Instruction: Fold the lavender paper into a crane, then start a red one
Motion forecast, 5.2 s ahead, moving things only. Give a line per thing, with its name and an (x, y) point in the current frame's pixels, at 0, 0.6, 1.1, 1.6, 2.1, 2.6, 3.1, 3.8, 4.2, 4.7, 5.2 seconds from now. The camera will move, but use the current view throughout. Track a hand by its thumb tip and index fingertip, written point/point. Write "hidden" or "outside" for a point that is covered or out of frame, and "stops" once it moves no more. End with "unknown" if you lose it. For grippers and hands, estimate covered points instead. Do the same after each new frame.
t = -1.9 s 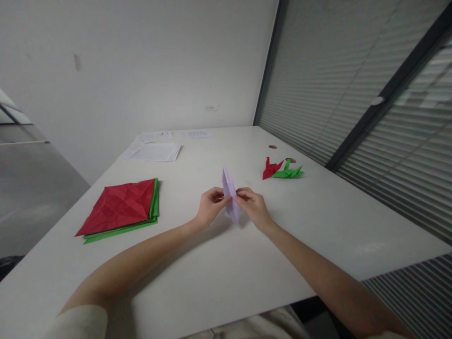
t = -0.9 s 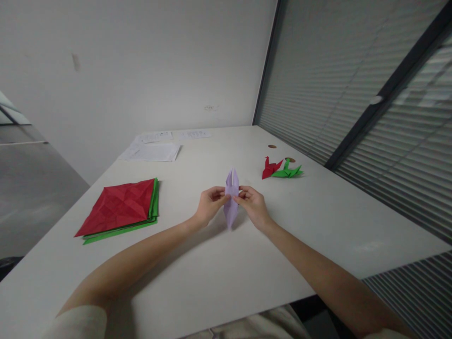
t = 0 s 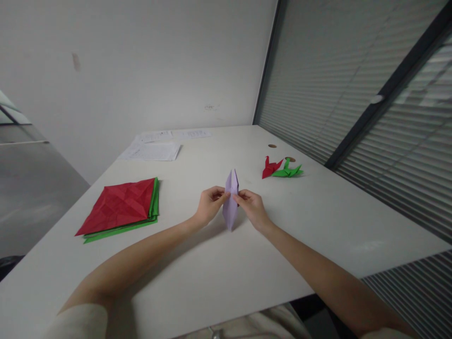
lavender folded origami paper: (231, 200) (232, 201) (232, 202) (233, 203) (232, 205) (232, 206) (234, 209) (235, 211) (235, 207) (237, 202) (234, 209)
left hand: (232, 193)/(230, 194) (235, 196)/(232, 195) (235, 197)/(233, 198) (236, 198)/(233, 198) (236, 202)/(230, 201) (238, 202)/(232, 210) (242, 209)/(240, 213) (242, 209)/(241, 217) (244, 216)/(242, 219) (242, 215)/(242, 223) (239, 203)/(236, 211)
right hand: (232, 195)/(235, 199) (233, 195)/(235, 199) (233, 195)/(235, 198) (233, 195)/(235, 199) (233, 195)/(235, 200) (234, 194)/(238, 202) (235, 194)/(241, 204) (235, 194)/(237, 200) (237, 192)/(238, 196) (241, 188)/(241, 192) (234, 195)/(236, 199)

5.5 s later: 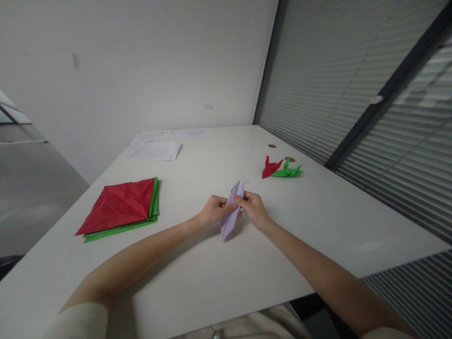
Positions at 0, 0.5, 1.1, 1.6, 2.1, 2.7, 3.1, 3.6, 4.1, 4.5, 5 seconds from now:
right hand: (234, 195)/(235, 202) (237, 192)/(238, 205) (243, 188)/(235, 192) (243, 188)/(234, 191) (235, 193)/(231, 199) (241, 187)/(236, 190) (240, 189)/(240, 197) (240, 190)/(245, 199) (238, 190)/(242, 199) (232, 198)/(236, 203) (233, 200)/(236, 205)

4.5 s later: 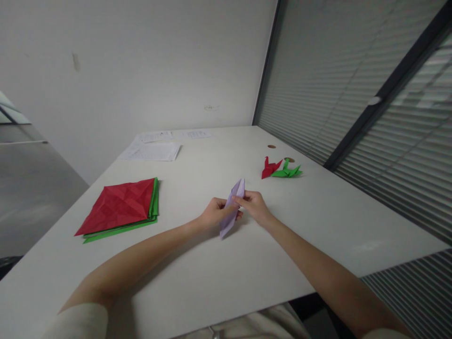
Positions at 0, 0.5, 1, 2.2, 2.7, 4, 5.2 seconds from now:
lavender folded origami paper: (232, 209) (232, 212) (233, 211) (234, 207) (240, 201) (234, 213) (234, 214)
left hand: (239, 204)/(240, 213) (241, 211)/(243, 216) (241, 210)/(243, 216) (242, 214)/(244, 218) (242, 213)/(244, 221) stops
right hand: (232, 198)/(236, 203) (233, 199)/(236, 204) (234, 197)/(237, 202) (238, 191)/(240, 200) (242, 187)/(240, 193) (237, 190)/(231, 201) (231, 198)/(225, 205)

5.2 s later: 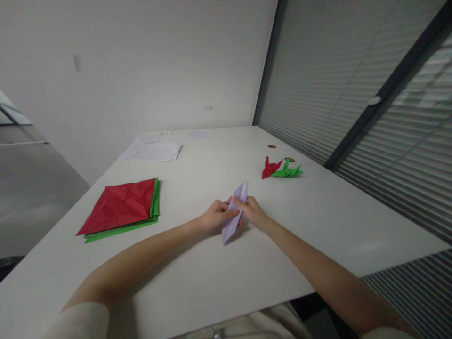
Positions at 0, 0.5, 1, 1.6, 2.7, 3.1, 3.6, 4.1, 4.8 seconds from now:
lavender folded origami paper: (234, 214) (234, 209) (234, 209) (234, 209) (232, 205) (231, 203) (230, 202) stops
left hand: (239, 212)/(241, 221) (239, 210)/(241, 219) (239, 209)/(241, 220) (239, 209)/(241, 219) (234, 200)/(239, 213) (232, 197)/(240, 209) (229, 197)/(238, 203) stops
right hand: (231, 198)/(225, 205) (233, 195)/(225, 202) (232, 196)/(225, 205) (232, 198)/(225, 205) (231, 199)/(224, 205) (232, 196)/(233, 206) (234, 193)/(233, 199) stops

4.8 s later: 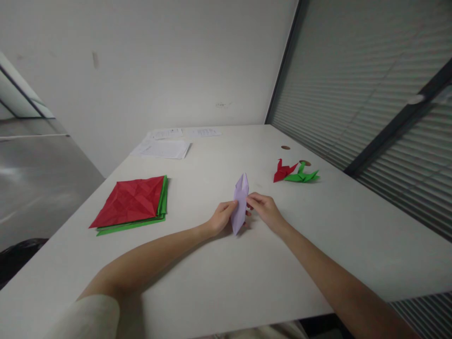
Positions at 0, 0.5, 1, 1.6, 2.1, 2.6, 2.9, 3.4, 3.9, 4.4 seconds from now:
left hand: (239, 200)/(247, 208) (241, 205)/(235, 204) (244, 210)/(237, 207) (241, 209)/(237, 206) (245, 211)/(238, 204) (244, 210)/(239, 205) (243, 210)/(240, 204) (243, 210)/(241, 202) (242, 209)/(236, 194) (243, 205)/(238, 205)
right hand: (245, 199)/(246, 205) (244, 201)/(244, 206) (242, 206)/(242, 208) (243, 205)/(242, 208) (243, 206)/(244, 210) (243, 207)/(243, 210) (246, 203)/(245, 206) (247, 202)/(246, 206) (247, 203)/(247, 207) (247, 205)/(252, 214)

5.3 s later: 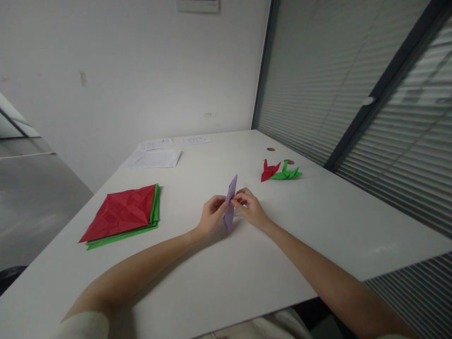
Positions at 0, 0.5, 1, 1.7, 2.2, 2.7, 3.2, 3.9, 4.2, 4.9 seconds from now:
left hand: (230, 202)/(230, 201) (227, 200)/(224, 193) (228, 209)/(232, 195) (228, 202)/(229, 199) (230, 201)/(227, 194) (230, 199)/(225, 188) (231, 200)/(228, 202) (230, 200)/(227, 203) (230, 200)/(229, 200) (227, 197)/(227, 189)
right hand: (232, 201)/(231, 203) (232, 201)/(232, 196) (237, 199)/(233, 196) (234, 201)/(233, 199) (233, 197)/(236, 199) (233, 198)/(236, 191) (232, 199)/(233, 204) (232, 199)/(235, 192) (232, 199)/(237, 198) (232, 199)/(238, 200)

